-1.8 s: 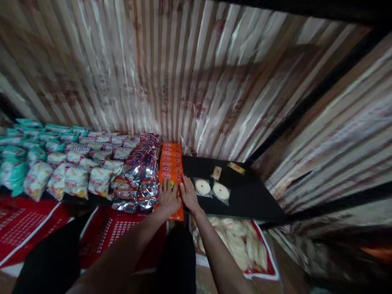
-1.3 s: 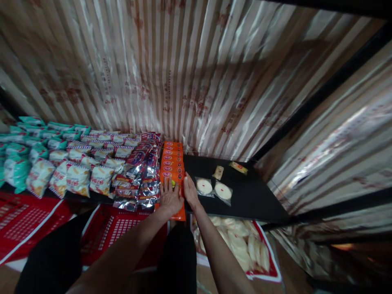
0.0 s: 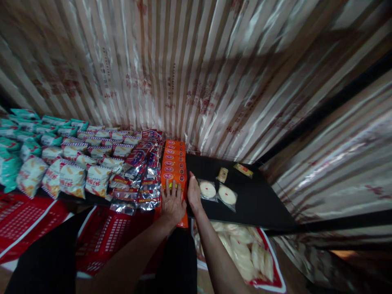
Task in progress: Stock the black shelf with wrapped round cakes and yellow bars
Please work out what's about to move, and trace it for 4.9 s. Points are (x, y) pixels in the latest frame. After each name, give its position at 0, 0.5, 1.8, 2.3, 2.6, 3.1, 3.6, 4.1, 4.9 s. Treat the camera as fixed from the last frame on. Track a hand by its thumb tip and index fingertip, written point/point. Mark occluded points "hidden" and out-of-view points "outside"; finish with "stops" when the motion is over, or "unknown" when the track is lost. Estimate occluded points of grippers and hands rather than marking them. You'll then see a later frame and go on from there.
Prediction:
left hand: (186, 200)/(180, 185) (185, 201)/(181, 186) (181, 209)/(183, 195) (145, 264)/(153, 261) (132, 261)/(144, 252) (117, 287)/(126, 277) (140, 261)/(148, 255) outside/(171, 291) outside
right hand: (194, 177)/(190, 172) (191, 178)/(189, 173) (189, 187)/(183, 183) (151, 242)/(141, 237) (131, 254)/(124, 255) (126, 280)/(127, 284) (146, 261)/(140, 266) (205, 259)/(197, 246) (235, 283)/(224, 269)

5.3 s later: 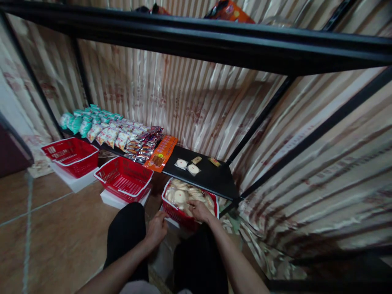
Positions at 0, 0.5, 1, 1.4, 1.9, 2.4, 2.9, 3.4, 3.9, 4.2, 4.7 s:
wrapped round cake with red label: hidden hidden hidden hidden hidden hidden (184, 193) (192, 184) (197, 180) (196, 175) (197, 157)
left hand: (162, 223)/(170, 219) (190, 227)/(196, 225) (179, 215)/(185, 214) (175, 197)/(181, 197) (179, 199)/(180, 192) (180, 202)/(178, 189) (180, 190)/(183, 187) (188, 178)/(190, 177) (193, 181)/(194, 180) (191, 174)/(193, 173) (191, 158)/(192, 156)
right hand: (189, 208)/(185, 205) (200, 213)/(196, 211) (195, 201)/(191, 200) (184, 190)/(181, 192) (186, 197)/(184, 193) (185, 202)/(185, 192) (182, 199)/(185, 190) (198, 184)/(196, 183) (204, 180)/(201, 180) (201, 175)/(200, 175) (199, 158)/(198, 159)

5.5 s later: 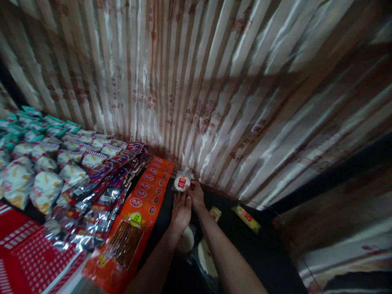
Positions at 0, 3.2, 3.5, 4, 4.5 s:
orange snack packets: (135, 219) (137, 211) stops
left hand: (188, 197)/(187, 191) (142, 210)/(144, 197) stops

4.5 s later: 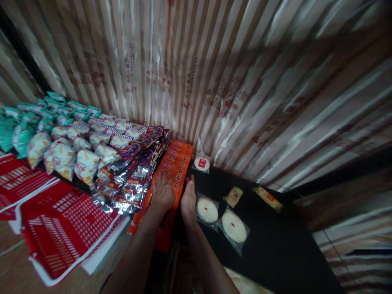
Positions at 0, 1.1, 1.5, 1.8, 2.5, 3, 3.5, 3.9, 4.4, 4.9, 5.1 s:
wrapped round cake with red label: (206, 210) (210, 211) (211, 222) (215, 236) (235, 259) (259, 271) (250, 243) (222, 192) (204, 167) stops
left hand: (170, 187)/(172, 176) (219, 226)/(212, 205) (220, 254)/(212, 215) (220, 261)/(218, 228) (236, 262)/(234, 248) (253, 264)/(255, 258) (253, 230)/(243, 227) (214, 189)/(214, 185) (211, 181)/(211, 175) (206, 179)/(207, 174) (205, 178)/(206, 173)

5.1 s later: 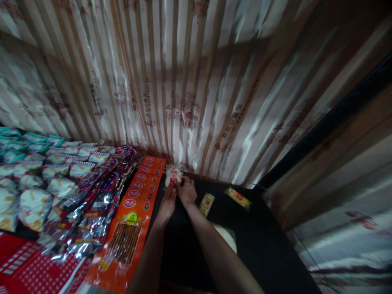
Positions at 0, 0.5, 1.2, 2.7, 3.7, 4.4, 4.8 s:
right hand: (177, 182)/(183, 178) (175, 176)/(180, 175) (176, 175)/(181, 172) (177, 175)/(184, 169) outside outside unknown

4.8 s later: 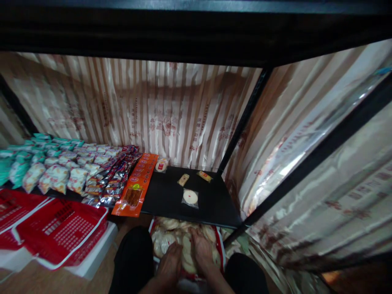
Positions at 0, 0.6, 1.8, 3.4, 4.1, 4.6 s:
wrapped round cake with red label: (187, 247) (186, 242) (175, 214) (160, 167) stops
left hand: (177, 263)/(182, 247) (183, 248)/(178, 227) (175, 223)/(173, 216) unknown

